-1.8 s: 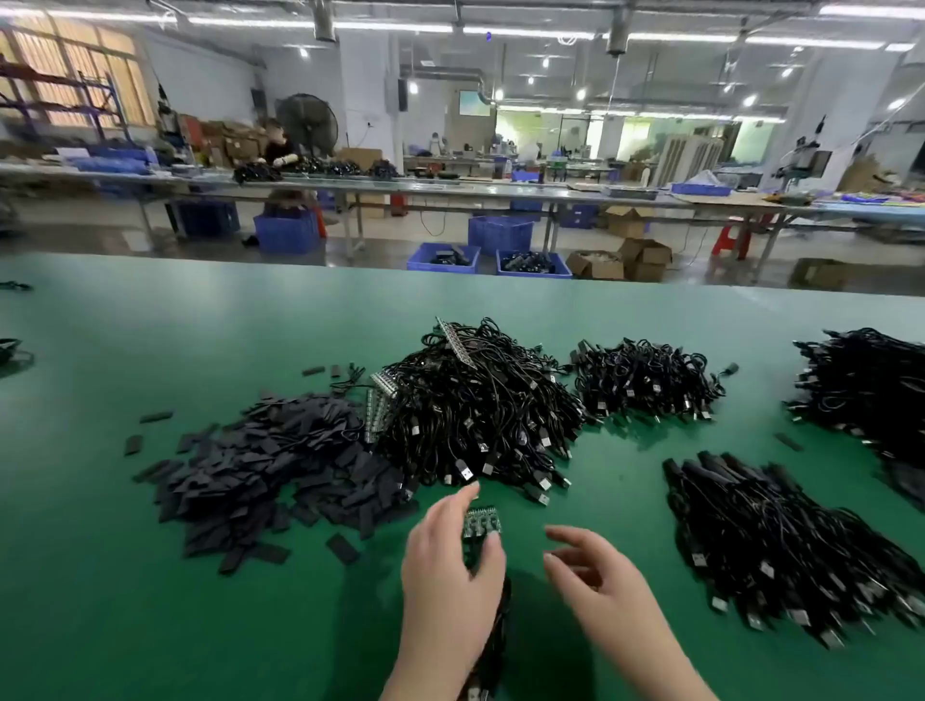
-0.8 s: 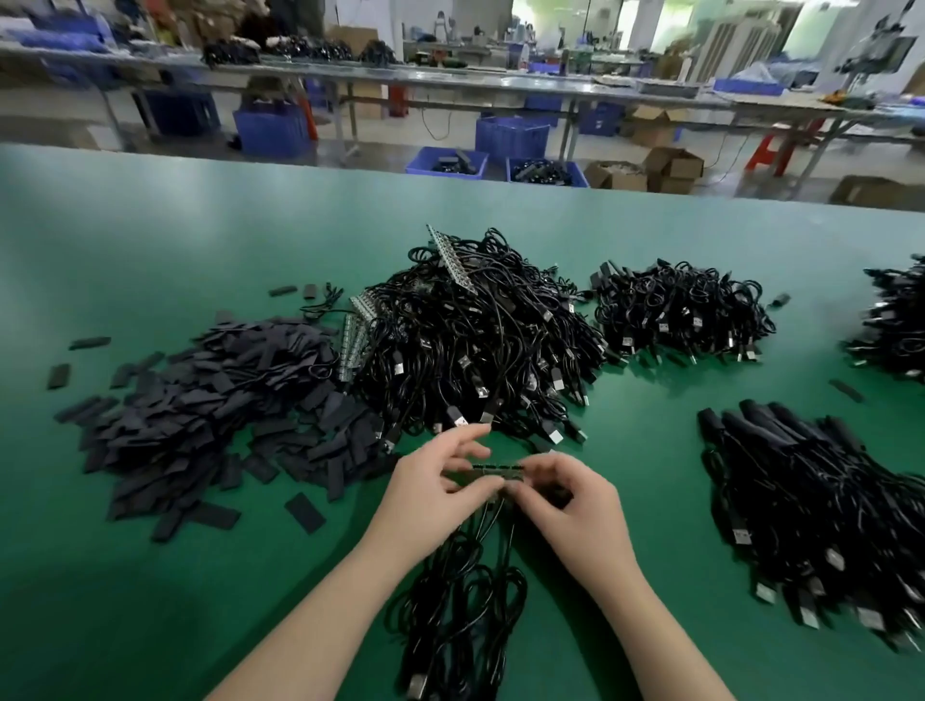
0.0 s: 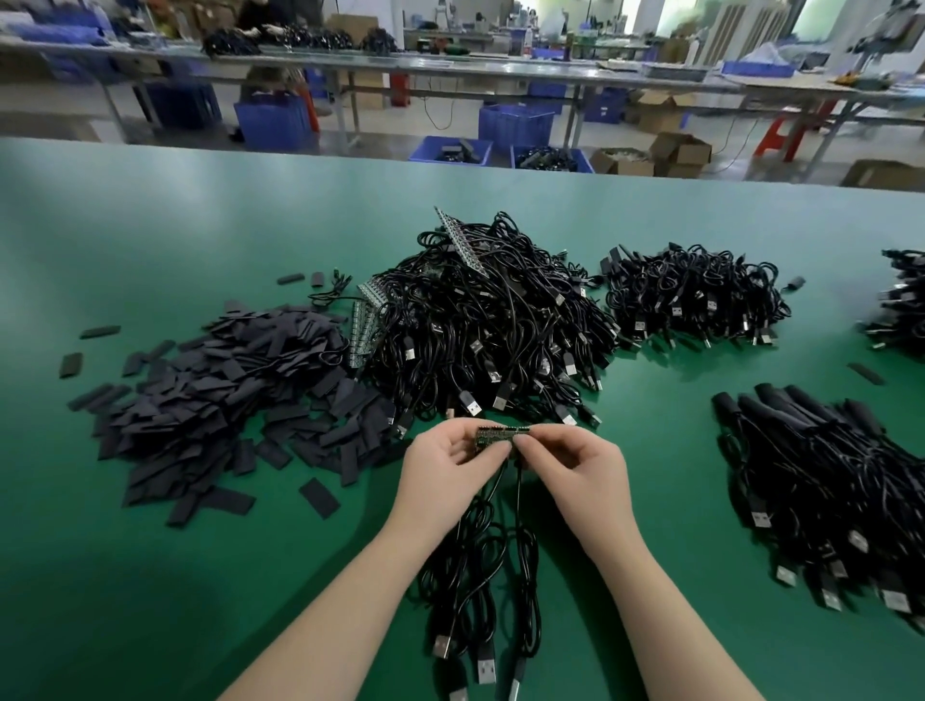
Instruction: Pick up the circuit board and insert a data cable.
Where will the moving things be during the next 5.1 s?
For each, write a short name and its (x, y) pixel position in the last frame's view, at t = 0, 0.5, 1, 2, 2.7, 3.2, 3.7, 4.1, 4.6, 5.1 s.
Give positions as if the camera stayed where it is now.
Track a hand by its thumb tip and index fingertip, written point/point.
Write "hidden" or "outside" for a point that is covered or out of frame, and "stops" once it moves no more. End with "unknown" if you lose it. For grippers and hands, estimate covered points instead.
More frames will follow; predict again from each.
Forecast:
small green circuit board: (499, 435) (498, 440) (496, 445) (494, 463) stops
coiled black USB cable: (528, 585) (526, 593) (522, 588) (561, 361) hidden hidden (354, 487) (381, 481) stops
coiled black USB cable: (488, 564) (487, 573) (490, 577) (489, 591) stops
flat black sleeve: (319, 497) (319, 497) (319, 497) (319, 497) hidden hidden (524, 358) (540, 421) stops
left hand: (507, 445)/(512, 430) (509, 447)/(511, 437) (507, 449)/(512, 441) (441, 412)/(447, 374) unknown
right hand: (516, 440)/(517, 434) (516, 444)/(522, 451) (517, 445)/(521, 455) (586, 343)/(590, 347) unknown

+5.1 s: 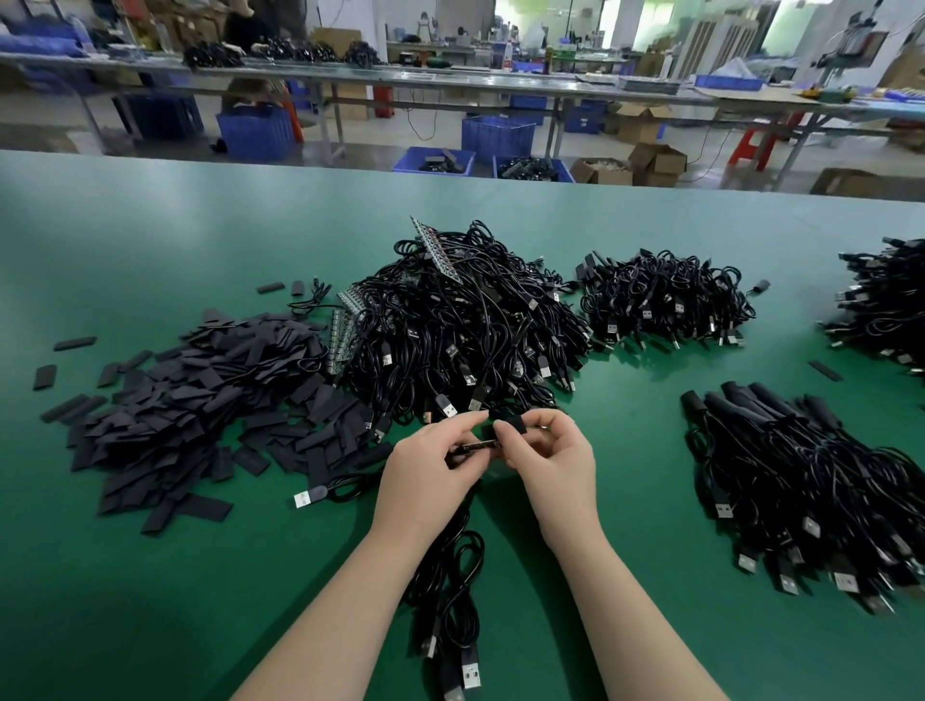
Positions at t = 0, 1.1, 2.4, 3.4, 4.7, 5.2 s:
left hand: (483, 454)/(490, 414) (484, 438)/(497, 426) (477, 432)/(485, 411) (478, 440)/(485, 411) stops
right hand: (498, 426)/(515, 424) (491, 438)/(491, 420) (514, 417)/(520, 422) (500, 427)/(504, 425) (499, 428)/(501, 412) (497, 431)/(495, 429)

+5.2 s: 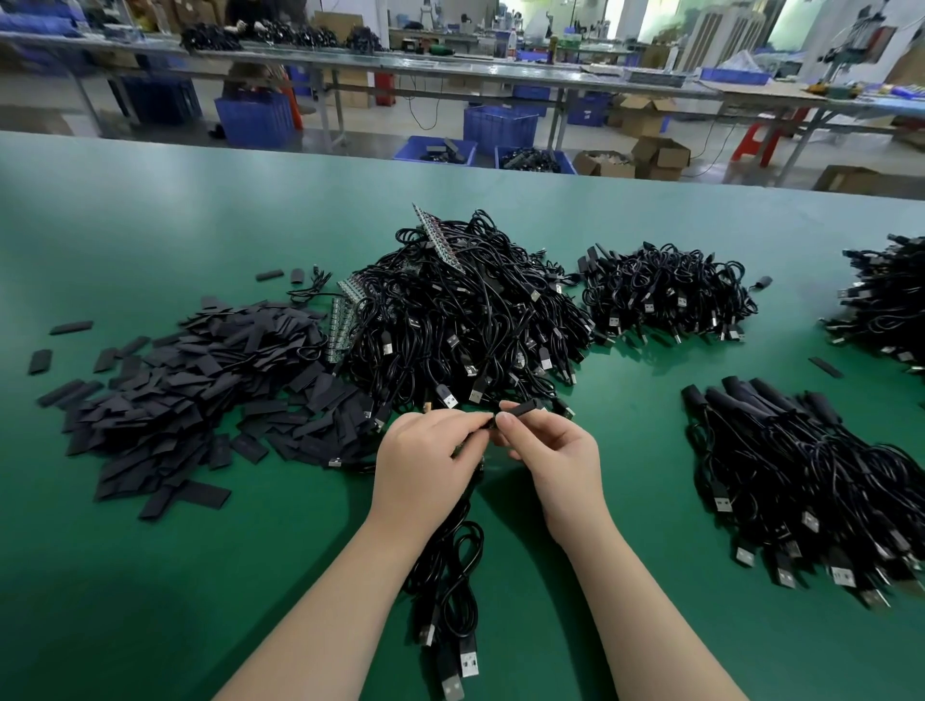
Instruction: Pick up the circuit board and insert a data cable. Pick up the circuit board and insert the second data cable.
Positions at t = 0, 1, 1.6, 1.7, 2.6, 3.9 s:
coiled black USB cable: (364, 463) (364, 465) (481, 427) (515, 423) hidden hidden
coiled black USB cable: (461, 580) (461, 580) (461, 580) (461, 580) (461, 583) (479, 501)
coiled black USB cable: (422, 571) (422, 571) (422, 571) (422, 571) (424, 569) (446, 582)
flat black sleeve: (516, 411) (492, 418) (540, 391) (611, 360) hidden hidden
left hand: (481, 431)/(488, 417) (482, 434)/(486, 411) (491, 425)/(482, 376) (473, 412)/(467, 368) (472, 447)/(459, 438) (484, 441)/(471, 404)
right hand: (498, 423)/(496, 420) (495, 419)/(512, 381) (516, 406)/(505, 410) (579, 369)/(570, 368) (483, 431)/(488, 423) (550, 409)/(551, 413)

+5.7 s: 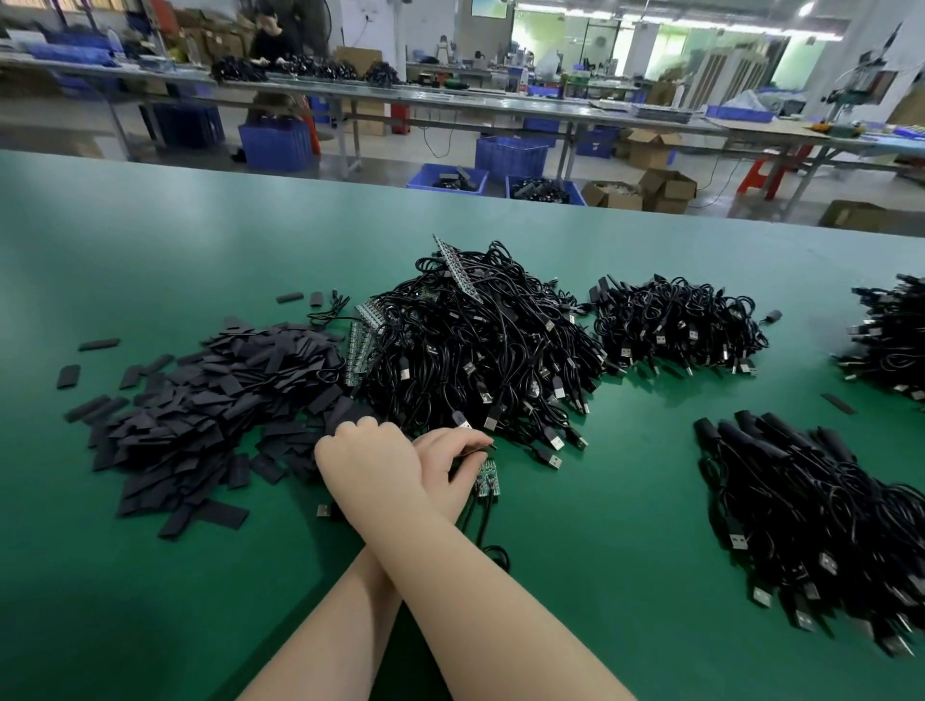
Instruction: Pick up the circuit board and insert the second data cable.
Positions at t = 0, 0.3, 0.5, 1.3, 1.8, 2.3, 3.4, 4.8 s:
flat black sleeve: (347, 413) (387, 422) (415, 428) (535, 452) (520, 459) (533, 463) stops
right hand: (349, 454)/(340, 452) (352, 444)/(343, 451) (362, 450)/(350, 455) (534, 449)/(544, 432) (528, 454)/(536, 442) (513, 468)/(519, 456) (528, 457)/(535, 444) (522, 463)/(525, 454)

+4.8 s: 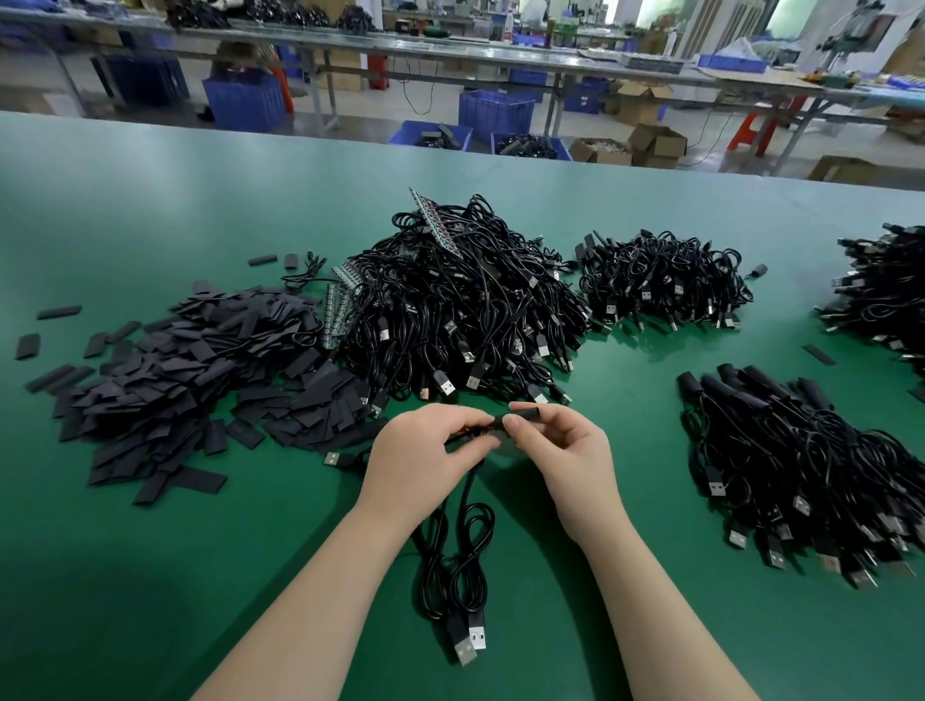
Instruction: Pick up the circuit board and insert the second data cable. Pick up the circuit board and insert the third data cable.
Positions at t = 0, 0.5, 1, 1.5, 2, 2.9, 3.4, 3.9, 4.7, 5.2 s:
small green circuit board: (476, 444) (476, 444) (476, 444) (476, 444) (476, 444) (476, 444) (476, 444) (476, 444) (473, 429) (486, 409)
coiled black USB cable: (358, 461) (366, 458) (359, 458) (365, 461) (363, 459) (469, 436) (500, 427) (805, 358) hidden hidden
flat black sleeve: (520, 416) (524, 411) (519, 414) (518, 415) (499, 403) (526, 397) (587, 386) (782, 339) hidden hidden
left hand: (496, 436)/(494, 416) (493, 435)/(495, 414) (484, 428)/(487, 415) (494, 433)/(494, 415) (486, 423)/(486, 400) (492, 428)/(498, 390) (491, 405)/(480, 364) (451, 396)/(465, 384) (461, 424)/(461, 420) (484, 425)/(491, 408)
right hand: (504, 419)/(507, 410) (508, 415)/(508, 406) (500, 417)/(500, 407) (500, 419)/(497, 416) (516, 412)/(528, 378) (508, 413)/(500, 429) (544, 394)/(533, 407) (816, 358)/(808, 374) (471, 425)/(474, 424) (491, 416)/(493, 403)

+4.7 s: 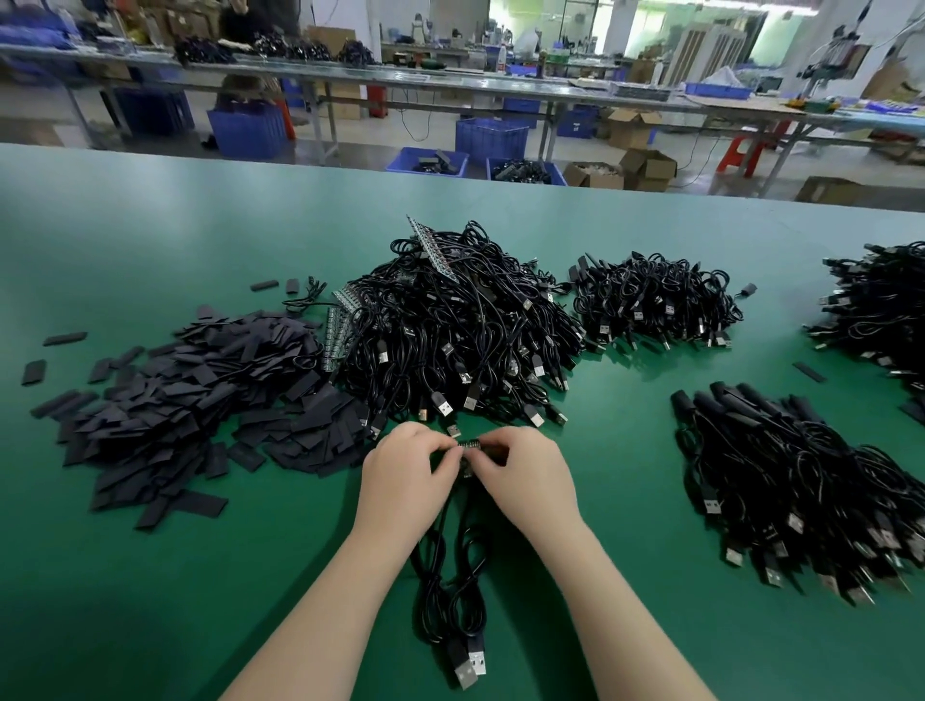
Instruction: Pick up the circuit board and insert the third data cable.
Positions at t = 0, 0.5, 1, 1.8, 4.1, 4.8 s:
small green circuit board: (470, 449) (482, 430) (478, 431) (468, 432) hidden hidden
coiled black USB cable: (471, 575) (473, 560) (470, 561) (484, 520) (337, 488) (339, 489)
flat black sleeve: hidden hidden hidden hidden (439, 378) (504, 436)
left hand: (459, 444)/(459, 440) (481, 445)/(487, 429) (478, 439)/(483, 427) (476, 436)/(478, 422) (460, 431)/(469, 415) (488, 448)/(488, 420)
right hand: (468, 445)/(471, 444) (487, 436)/(490, 423) (485, 437)/(486, 431) (546, 412)/(545, 418) (444, 369)/(442, 363) (505, 431)/(521, 428)

